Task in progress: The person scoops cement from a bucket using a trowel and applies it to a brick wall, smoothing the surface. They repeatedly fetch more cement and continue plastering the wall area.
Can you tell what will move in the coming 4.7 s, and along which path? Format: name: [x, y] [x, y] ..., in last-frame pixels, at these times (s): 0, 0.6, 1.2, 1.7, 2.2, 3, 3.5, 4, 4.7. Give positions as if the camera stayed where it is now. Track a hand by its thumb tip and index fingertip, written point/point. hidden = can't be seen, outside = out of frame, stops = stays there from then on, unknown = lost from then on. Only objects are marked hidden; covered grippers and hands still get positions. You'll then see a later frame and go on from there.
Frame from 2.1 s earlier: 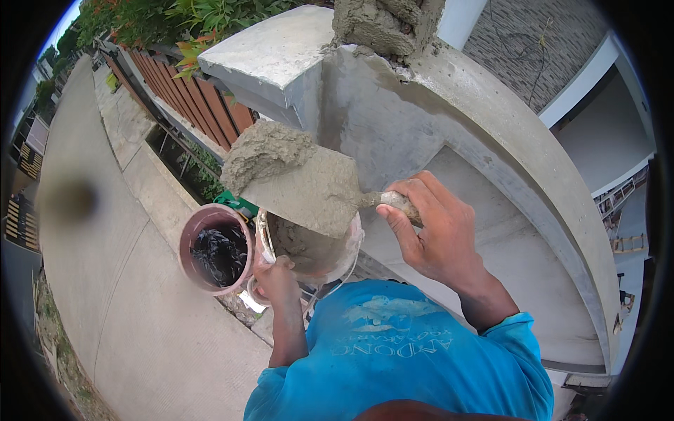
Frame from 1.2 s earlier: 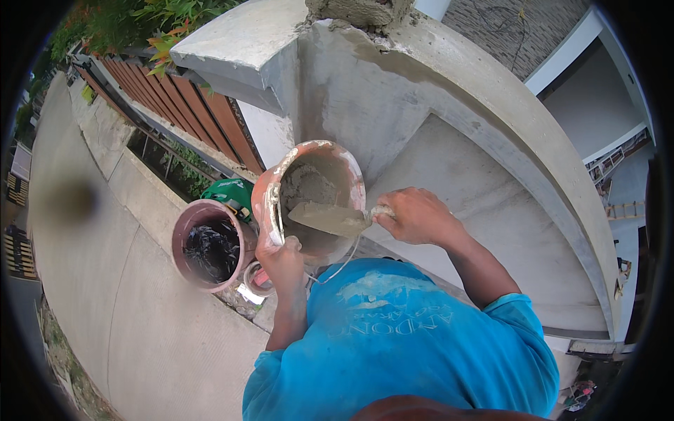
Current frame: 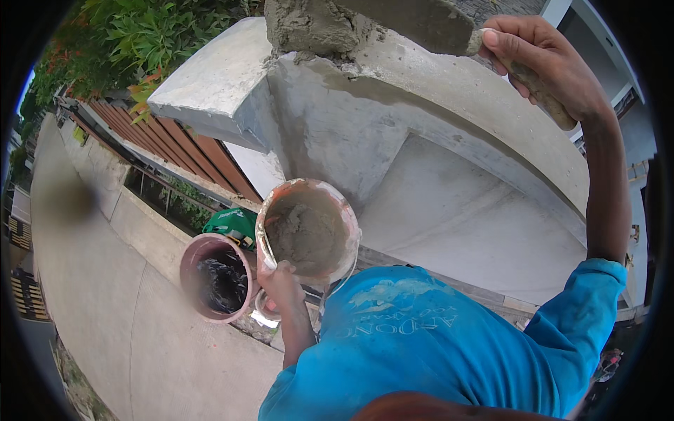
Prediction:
wooden-handled cement trowel: [442, 29] [333, 91] [312, 68] [377, 12] [369, 62] [302, 125] [337, 129] [324, 220] [312, 254]
orange cement bucket: [307, 232] [307, 234] [305, 231] [304, 235] [304, 236] [307, 236] [305, 236] [301, 237] [288, 235]
left hand: [292, 272]/[264, 239] [290, 267]/[269, 233] [289, 262]/[272, 224] [290, 265]/[270, 226] [286, 266]/[267, 233] [291, 268]/[272, 235] [290, 268]/[270, 234] [285, 266]/[262, 232] [283, 274]/[262, 248]
right hand: [492, 48]/[496, 73] [413, 127]/[422, 97] [367, 82]/[384, 70] [456, 76]/[477, 53] [412, 56]/[420, 75] [343, 175]/[355, 148] [366, 200]/[378, 184] [356, 238]/[355, 227] [321, 259]/[335, 268]

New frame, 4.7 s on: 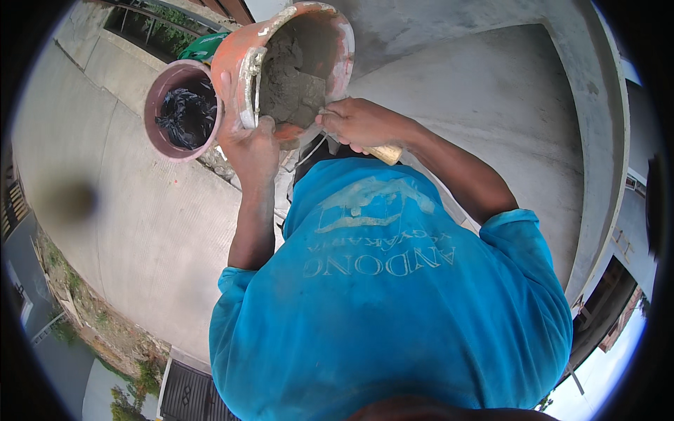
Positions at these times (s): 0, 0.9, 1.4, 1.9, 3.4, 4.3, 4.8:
wooden-handled cement trowel: [311, 103] [328, 71] [273, 84] [270, 83] [286, 139] [311, 121] [336, 86]
orange cement bucket: [284, 72] [293, 85] [272, 88] [278, 90] [269, 116] [283, 117] [288, 117]
left hand: [264, 126]/[241, 83] [270, 131]/[249, 76] [239, 144]/[202, 99] [256, 134]/[224, 92] [255, 166]/[223, 133] [268, 156]/[239, 117] [287, 156]/[260, 107]
right hand: [322, 115]/[336, 131] [341, 94]/[347, 95] [305, 127]/[308, 116] [324, 103]/[313, 90] [286, 136]/[288, 156] [359, 131]/[358, 129] [370, 117]/[368, 109]

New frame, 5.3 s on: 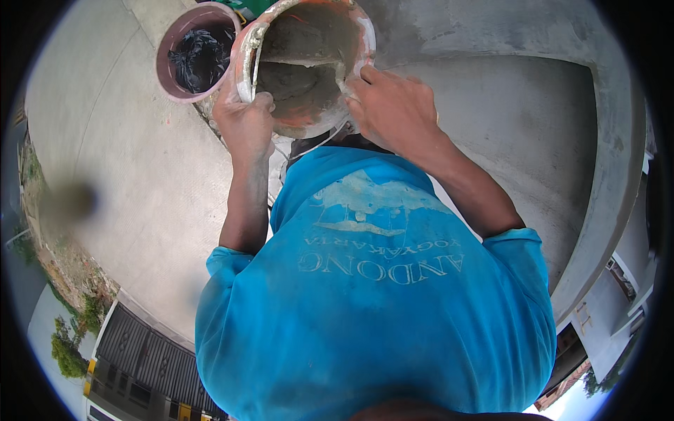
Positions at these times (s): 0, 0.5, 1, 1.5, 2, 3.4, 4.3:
wooden-handled cement trowel: [314, 63] [338, 60] [310, 67] [301, 46] [331, 67] [308, 67] [313, 21]
orange cement bucket: [302, 65] [304, 65] [302, 68] [299, 62] [296, 63] [279, 54] [287, 93]
left hand: [269, 96]/[250, 48] [268, 101]/[246, 48] [266, 102]/[243, 51] [268, 93]/[247, 45] [274, 100]/[249, 52] [257, 109]/[234, 56] [264, 53]/[249, 33]
right hand: [350, 100]/[351, 89] [374, 89]/[380, 80] [335, 99]/[340, 100] [354, 75]/[352, 60] [344, 88]/[350, 92] [353, 82]/[362, 77] [423, 107]/[444, 84]

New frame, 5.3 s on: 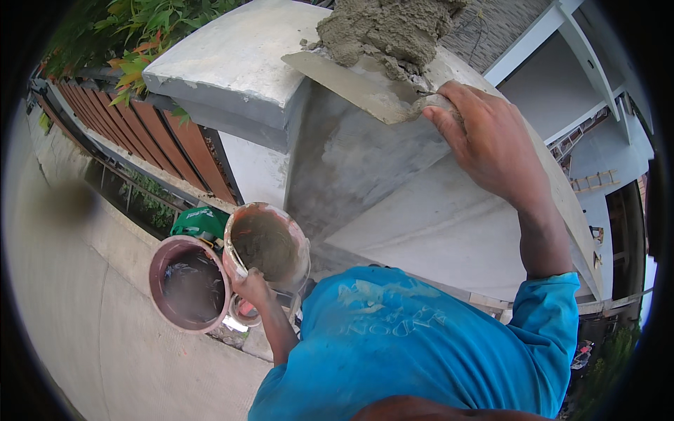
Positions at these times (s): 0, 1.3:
wooden-handled cement trowel: [374, 95] [609, 86]
right hand: [433, 111]/[445, 102] [603, 125]/[595, 93]

